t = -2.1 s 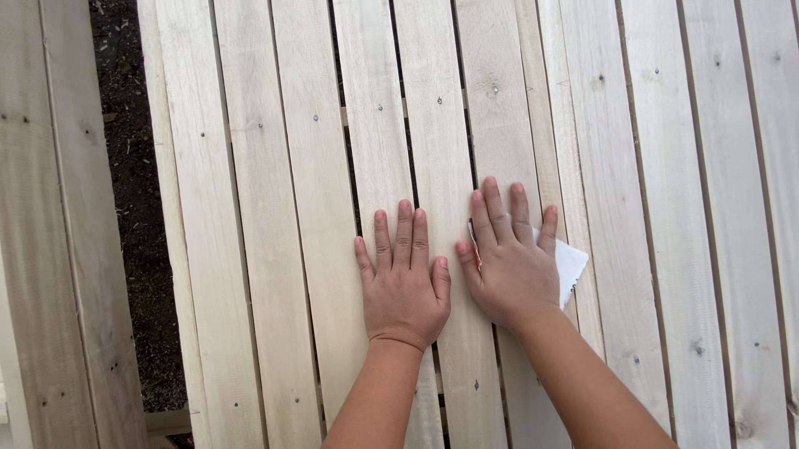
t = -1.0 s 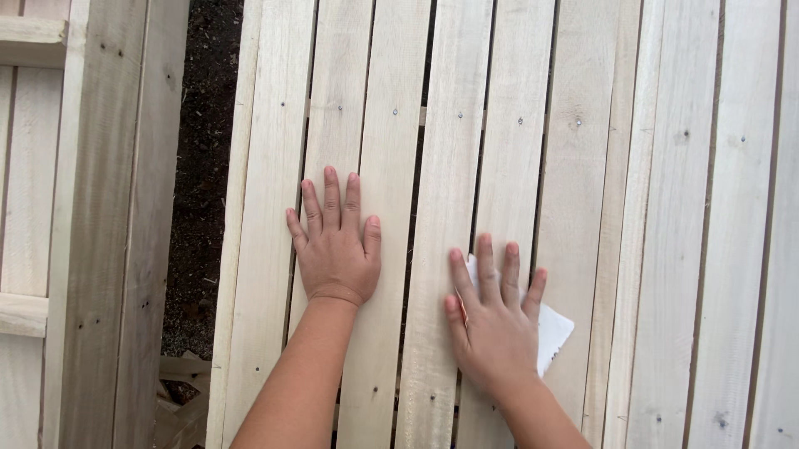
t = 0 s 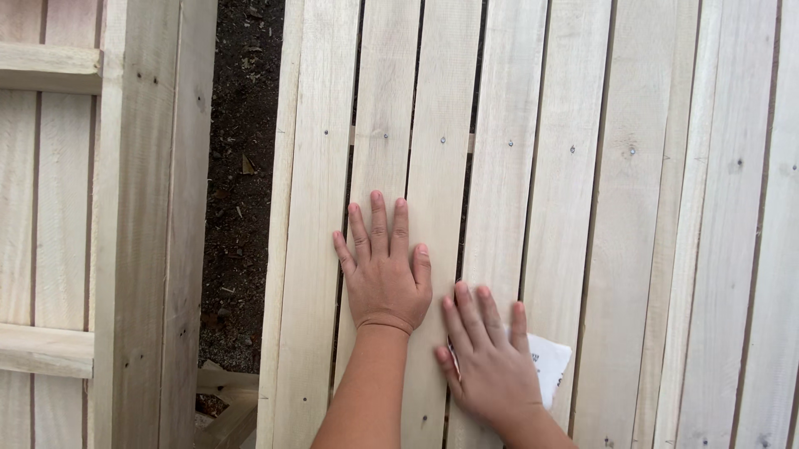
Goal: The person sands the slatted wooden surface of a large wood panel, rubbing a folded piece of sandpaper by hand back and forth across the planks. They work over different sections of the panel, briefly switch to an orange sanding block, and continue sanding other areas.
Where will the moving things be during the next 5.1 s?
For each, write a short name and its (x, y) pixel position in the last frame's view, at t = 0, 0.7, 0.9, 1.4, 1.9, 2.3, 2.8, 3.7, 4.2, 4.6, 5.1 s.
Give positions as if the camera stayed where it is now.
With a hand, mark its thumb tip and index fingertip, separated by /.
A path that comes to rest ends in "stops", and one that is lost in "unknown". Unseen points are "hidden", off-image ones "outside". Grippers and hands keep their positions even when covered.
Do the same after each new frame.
folded white-backed sandpaper: (514, 358) (505, 356) (523, 279) (474, 274) (474, 299) (496, 206) (481, 370) (509, 194) (498, 321) (513, 150) (507, 238)
left hand: (421, 246)/(398, 199) (433, 245)/(407, 198) (432, 255)/(422, 207) (465, 275)/(465, 252) (414, 250)/(397, 220) (409, 256)/(383, 209) (414, 259)/(390, 212) (409, 247)/(388, 201) (411, 255)/(390, 208) (408, 257)/(387, 211) (412, 219)/(404, 170)
right hand: (442, 352)/(451, 301) (441, 314)/(480, 275) (491, 212)/(534, 182) (492, 218)/(537, 197) (478, 340)/(479, 282) (444, 230)/(483, 183) (425, 386)/(472, 339) (451, 215)/(492, 168) (436, 337)/(479, 285) (459, 172)/(496, 121) (449, 258)/(488, 209)

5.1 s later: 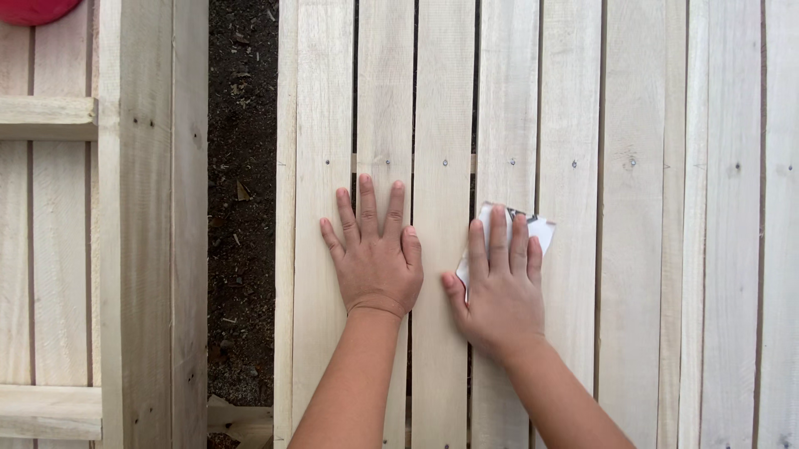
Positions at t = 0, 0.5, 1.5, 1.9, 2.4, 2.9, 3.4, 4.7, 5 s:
folded white-backed sandpaper: (504, 247) (506, 375) (499, 281) (495, 252) (513, 164) (511, 380) (546, 368) (534, 246) (535, 400)
left hand: (408, 234)/(396, 186) (409, 229)/(397, 183) (403, 234)/(390, 186) (398, 230)/(386, 184) (402, 227)/(390, 177) (409, 221)/(390, 172) (456, 276)/(433, 232) (448, 281)/(439, 238) (449, 287)/(439, 243)
right hand: (448, 271)/(483, 219) (452, 392)/(474, 338) (441, 309)/(473, 259) (445, 282)/(475, 231) (454, 189)/(484, 139) (458, 399)/(489, 349) (496, 380)/(527, 332) (480, 263)/(510, 212) (484, 416)/(504, 362)

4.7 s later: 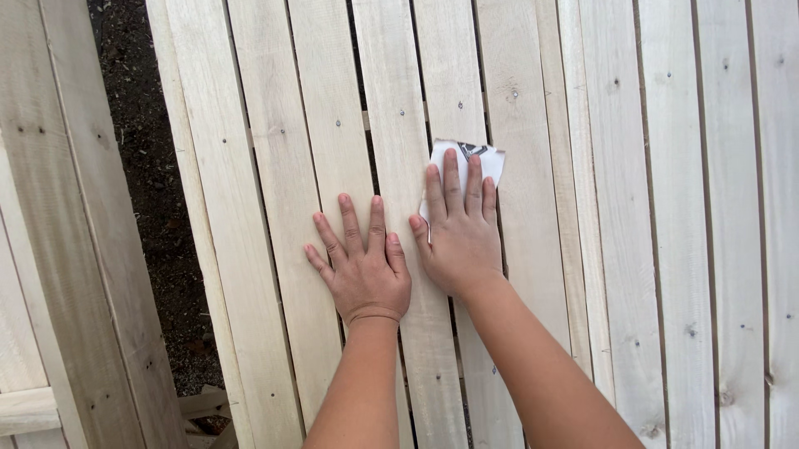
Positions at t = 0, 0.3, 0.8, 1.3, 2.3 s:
folded white-backed sandpaper: (462, 190) (483, 333) (470, 241) (458, 117) (478, 275)
right hand: (412, 214)/(436, 160) (439, 355)/(453, 304) (423, 268)/(441, 213) (404, 139)/(424, 84) (434, 303)/(450, 249)

